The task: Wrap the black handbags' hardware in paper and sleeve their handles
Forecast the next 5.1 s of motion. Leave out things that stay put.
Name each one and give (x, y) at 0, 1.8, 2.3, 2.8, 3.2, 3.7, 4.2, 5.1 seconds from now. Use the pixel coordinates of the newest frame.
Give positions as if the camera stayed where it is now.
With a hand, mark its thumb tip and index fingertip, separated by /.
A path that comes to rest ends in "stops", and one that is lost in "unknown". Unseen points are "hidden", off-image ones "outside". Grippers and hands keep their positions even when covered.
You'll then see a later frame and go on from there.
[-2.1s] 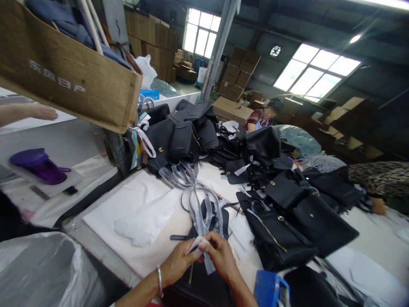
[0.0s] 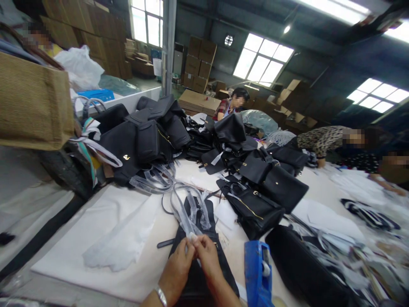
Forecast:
black handbag with gold zipper: (197, 275) (221, 269) (214, 271) (209, 270) (211, 269) (214, 266) (202, 272) (201, 256)
white wrapping paper sheet: (191, 240) (203, 249) (197, 250) (194, 252) (194, 252) (197, 249) (194, 243) (183, 249)
right hand: (197, 237)/(197, 246) outside unknown

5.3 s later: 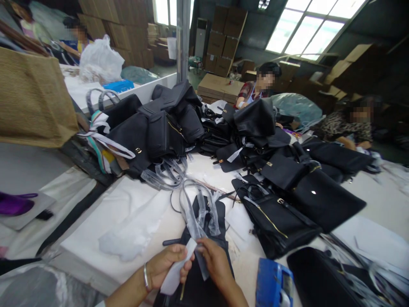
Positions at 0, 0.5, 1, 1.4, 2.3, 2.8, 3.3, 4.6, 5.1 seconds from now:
black handbag with gold zipper: (199, 281) (197, 292) (205, 292) (208, 296) (210, 294) (211, 289) (203, 298) (211, 295) (208, 295)
white wrapping paper sheet: (179, 267) (185, 269) (180, 261) (178, 259) (182, 261) (181, 263) (181, 261) (176, 260) (169, 262)
left hand: (189, 252)/(193, 260) (191, 261)/(194, 269) (176, 261)/(188, 259) (177, 266)/(188, 262) (180, 264)/(187, 255) (179, 263)/(187, 257) (186, 263)/(190, 261) (180, 260)/(182, 256) (175, 262)/(179, 253)
right hand: (202, 248)/(198, 244) (194, 247)/(192, 249) (182, 272)/(185, 255) (179, 270)/(180, 264) (186, 264)/(183, 263) (185, 263)/(184, 265) (186, 257)/(188, 263) (184, 276)/(184, 277) (175, 282)/(175, 273)

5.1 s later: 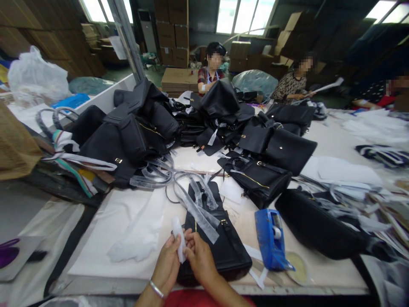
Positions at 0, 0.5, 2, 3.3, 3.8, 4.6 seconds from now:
white wrapping paper sheet: (178, 238) (179, 234) (186, 233) (192, 236) stops
left hand: (183, 235)/(185, 229) (184, 234)/(186, 232) (191, 237)/(190, 227) (196, 241)/(194, 231) unknown
right hand: (188, 251)/(186, 244) (185, 247)/(184, 241) (192, 247)/(189, 238) (190, 233)/(196, 237) (293, 249)/(289, 251) (301, 269)/(301, 276)

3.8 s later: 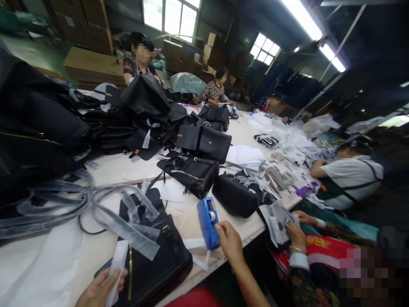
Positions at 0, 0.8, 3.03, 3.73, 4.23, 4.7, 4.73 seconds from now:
black handbag with gold zipper: (150, 264) (152, 260) (134, 278) (132, 286) (135, 267) (132, 267) (130, 268)
white wrapping paper sheet: (116, 270) (117, 268) (117, 269) (118, 273) (123, 261) (108, 277) (107, 278)
right hand: (217, 228)/(216, 231) (225, 240)/(227, 245) unknown

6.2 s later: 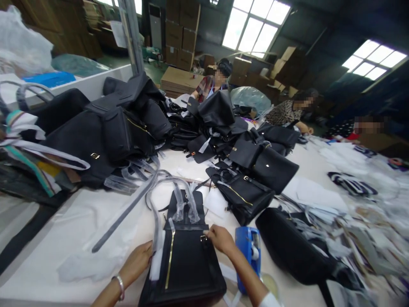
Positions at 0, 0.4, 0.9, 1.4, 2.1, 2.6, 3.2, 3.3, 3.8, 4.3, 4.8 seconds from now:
black handbag with gold zipper: (184, 260) (191, 256) (200, 246) (191, 239) (211, 256) (209, 260) (212, 263) (211, 263) (202, 252) (203, 251) (205, 248)
white wrapping paper sheet: (215, 203) (215, 203) (218, 199) (201, 219) (215, 227) (211, 239) (211, 246) (210, 246) (213, 245) (216, 248) (218, 249)
left hand: (159, 247)/(155, 257) (157, 234)/(154, 251) (202, 236)/(198, 246) (212, 242)/(209, 242) (217, 239)/(215, 234) (218, 230)/(218, 231) (219, 226)/(212, 212) (216, 226)/(208, 214) (224, 237)/(226, 230) (229, 236)/(228, 230) (231, 239)/(231, 235)
right hand: (205, 229)/(209, 235) (207, 249)/(208, 244) (219, 212)/(217, 202) (214, 224)/(211, 225) (219, 225)/(217, 219) (222, 233)/(217, 226) (230, 238)/(219, 227) (227, 238)/(218, 227) (226, 243)/(228, 226) (228, 233)/(224, 228) (230, 233)/(225, 232)

